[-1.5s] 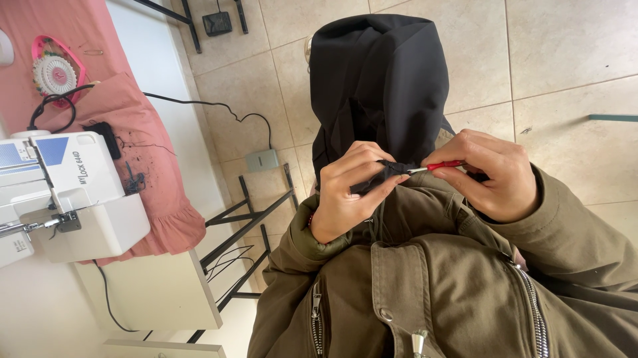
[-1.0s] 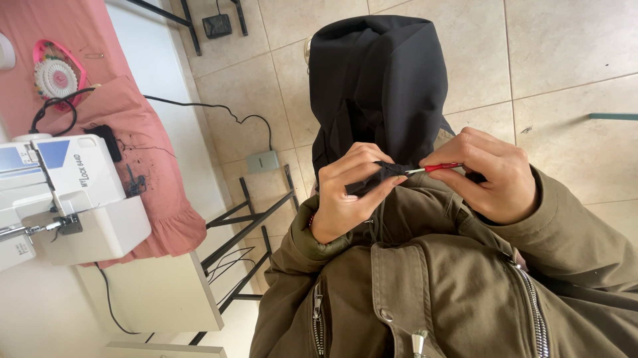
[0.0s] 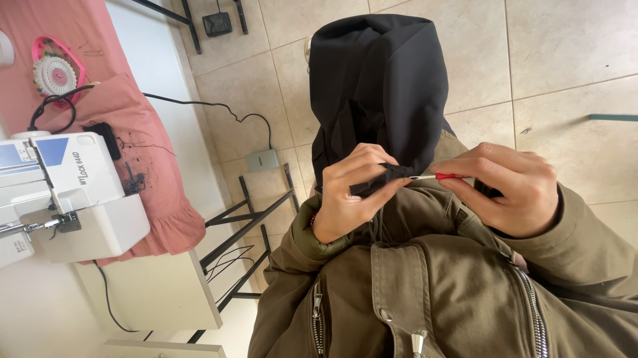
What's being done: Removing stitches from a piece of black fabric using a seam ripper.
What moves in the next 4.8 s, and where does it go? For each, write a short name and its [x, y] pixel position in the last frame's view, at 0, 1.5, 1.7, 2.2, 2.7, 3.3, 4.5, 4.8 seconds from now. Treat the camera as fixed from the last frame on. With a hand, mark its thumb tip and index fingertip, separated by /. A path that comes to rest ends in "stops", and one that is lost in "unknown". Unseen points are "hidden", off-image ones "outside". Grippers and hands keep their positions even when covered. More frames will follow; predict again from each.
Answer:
red-handled seam ripper: [444, 176] [440, 175] [438, 175] [437, 177] [440, 177] [447, 184] [433, 181] [430, 178]
left hand: [405, 183]/[396, 175] [408, 185]/[403, 176] [411, 184]/[401, 177] [410, 184]/[400, 179] [413, 188]/[405, 181] stops
right hand: [445, 178]/[445, 168] [440, 178]/[440, 168] [441, 179]/[439, 170] [440, 179]/[438, 170] [438, 183]/[440, 172] [444, 189]/[448, 178] [431, 185]/[438, 177] [432, 181]/[436, 176]

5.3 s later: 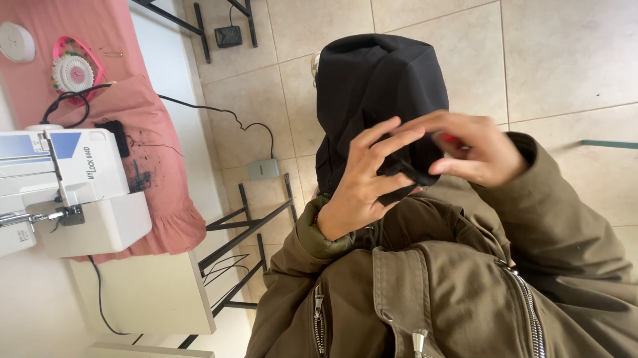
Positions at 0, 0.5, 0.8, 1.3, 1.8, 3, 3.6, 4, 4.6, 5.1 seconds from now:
red-handled seam ripper: [450, 139] [456, 135] [430, 137] [446, 130] [419, 118] [438, 170] [437, 172] [437, 177] stops
left hand: [424, 193]/[412, 187] [404, 169]/[402, 159] [396, 161]/[395, 156] [409, 172]/[400, 161] [410, 181]/[404, 163] [404, 176]/[396, 158] [406, 179]/[398, 160] [408, 187]/[400, 167] [410, 190]/[405, 172] [410, 190]/[405, 170]
right hand: [434, 161]/[424, 132] [419, 145]/[430, 143] [421, 161]/[418, 142] [422, 146]/[432, 139] [412, 135]/[403, 123] [446, 174]/[439, 166] [445, 175]/[439, 167] [447, 178]/[438, 172] [445, 181]/[436, 178] [447, 180]/[437, 178]

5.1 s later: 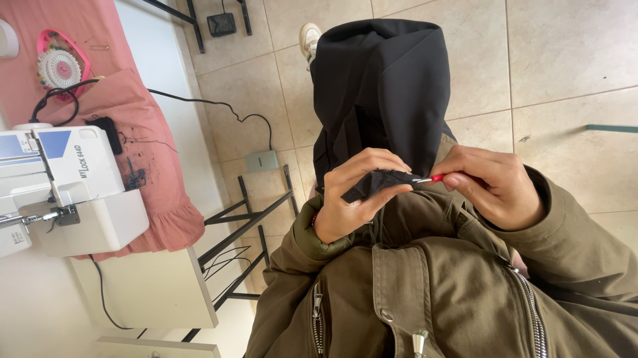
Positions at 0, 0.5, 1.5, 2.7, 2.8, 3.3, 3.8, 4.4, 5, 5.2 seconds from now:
left hand: [409, 189]/[404, 169] [412, 189]/[407, 170] [418, 194]/[414, 175] [420, 200]/[418, 181] [422, 199]/[419, 182] [414, 192]/[409, 174] [416, 192]/[409, 173] [417, 193]/[411, 175] [421, 192]/[420, 177] [420, 193]/[418, 178]
right hand: [448, 177]/[437, 175] [447, 179]/[438, 175] [442, 182]/[440, 179] [437, 191]/[438, 183] [437, 192]/[438, 181] [446, 187]/[451, 178] [443, 187]/[447, 177] [443, 186]/[445, 177] [437, 184]/[440, 178] [437, 186]/[440, 178]

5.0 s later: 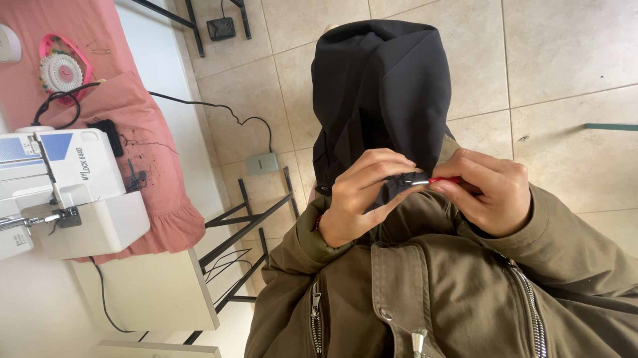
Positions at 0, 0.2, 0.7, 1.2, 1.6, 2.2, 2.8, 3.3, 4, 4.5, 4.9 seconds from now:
red-handled seam ripper: [438, 180] [437, 183] [490, 155] [445, 144] [431, 137] [420, 155] [428, 157] [399, 127] [433, 169] [434, 167] [440, 154]
left hand: [420, 191]/[418, 176] [418, 192]/[416, 177] [422, 196]/[405, 195] [412, 185]/[394, 180] [413, 180]/[393, 176] [404, 189]/[399, 183] [416, 183]/[407, 166] [418, 185]/[395, 176] [400, 172]/[384, 163] [402, 172]/[387, 165] [397, 178]/[399, 123]
right hand: [435, 183]/[438, 177] [435, 185]/[439, 177] [471, 159]/[474, 152] [416, 160]/[421, 159] [420, 149]/[410, 141] [413, 171]/[401, 162] [410, 167]/[411, 149] [387, 131]/[381, 120] [435, 176]/[431, 166] [438, 171]/[433, 161] [407, 168]/[430, 135]

